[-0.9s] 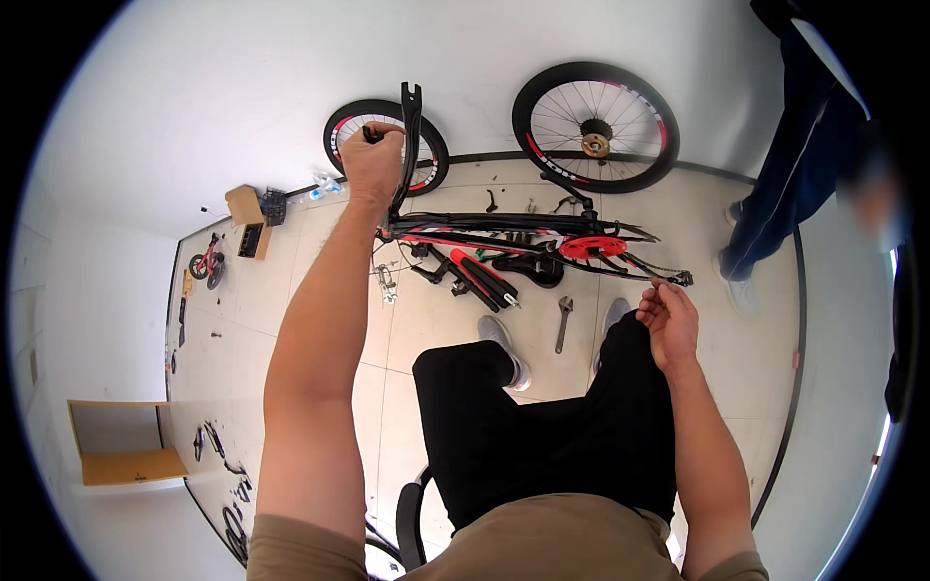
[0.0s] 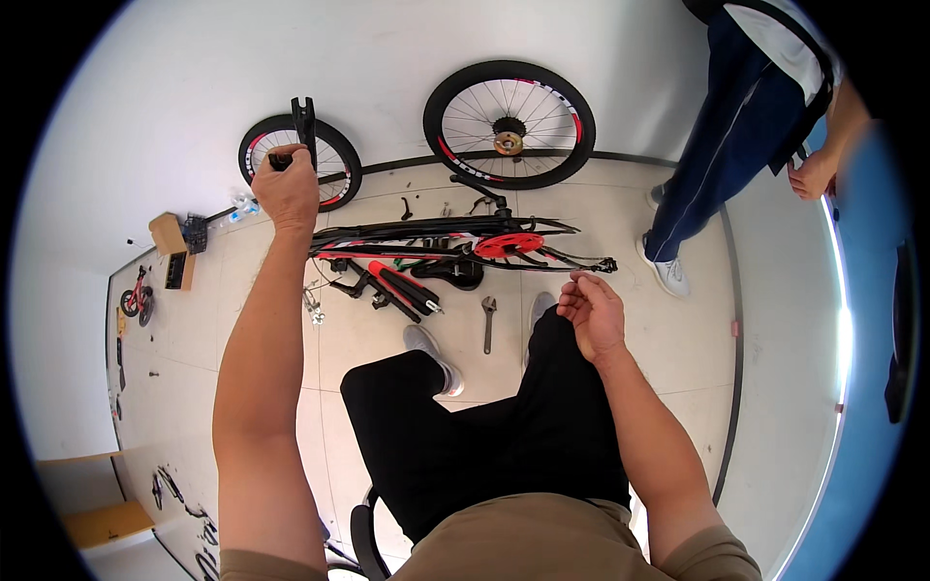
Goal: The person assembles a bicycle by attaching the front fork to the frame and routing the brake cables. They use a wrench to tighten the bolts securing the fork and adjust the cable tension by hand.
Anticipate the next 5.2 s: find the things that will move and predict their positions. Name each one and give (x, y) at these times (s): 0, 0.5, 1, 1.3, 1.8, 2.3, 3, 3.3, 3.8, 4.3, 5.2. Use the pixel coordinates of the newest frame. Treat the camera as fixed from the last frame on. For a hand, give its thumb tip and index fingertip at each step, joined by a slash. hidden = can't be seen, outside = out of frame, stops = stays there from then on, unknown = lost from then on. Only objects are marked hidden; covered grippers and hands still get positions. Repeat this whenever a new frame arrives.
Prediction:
black and red bicycle frame with fork: (421, 229) (379, 245) (323, 261) (327, 260) (329, 259) (325, 261) (404, 237) (416, 226) (426, 235) (412, 242) (387, 251)
left hand: (297, 149)/(302, 148) (325, 139)/(323, 139) (340, 140)/(341, 140) (341, 139)/(339, 138) (344, 140)/(340, 140) (332, 143)/(334, 136) (309, 146)/(310, 148) (285, 166)/(291, 163) (291, 204)/(285, 191) (278, 219)/(276, 206) (234, 324)/(231, 318)
right hand: (584, 279)/(574, 275) (599, 273)/(589, 272) (606, 261)/(597, 260) (602, 261)/(594, 262) (602, 264)/(593, 264) (601, 264)/(594, 263) (592, 278)/(581, 276) (604, 254)/(596, 250) (571, 256)/(562, 265) (555, 265)/(548, 268) (564, 189)/(562, 193)

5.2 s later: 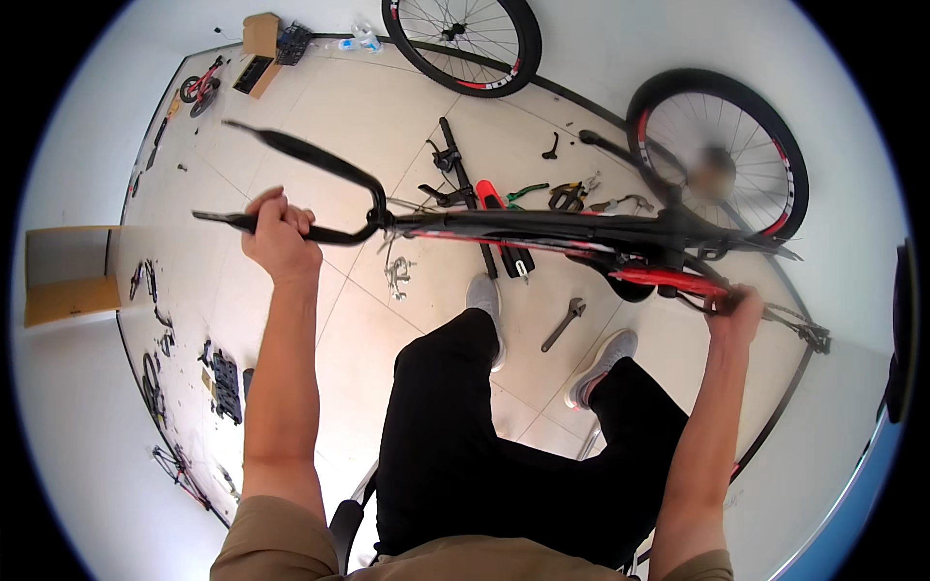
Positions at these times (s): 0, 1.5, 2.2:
black and red bicycle frame with fork: (552, 228) (599, 203) (577, 198)
left hand: (282, 201)/(281, 190) (439, 252)/(439, 248) (471, 262)/(489, 266)
right hand: (740, 284)/(736, 286) (862, 179)/(858, 196) (715, 140)/(720, 151)

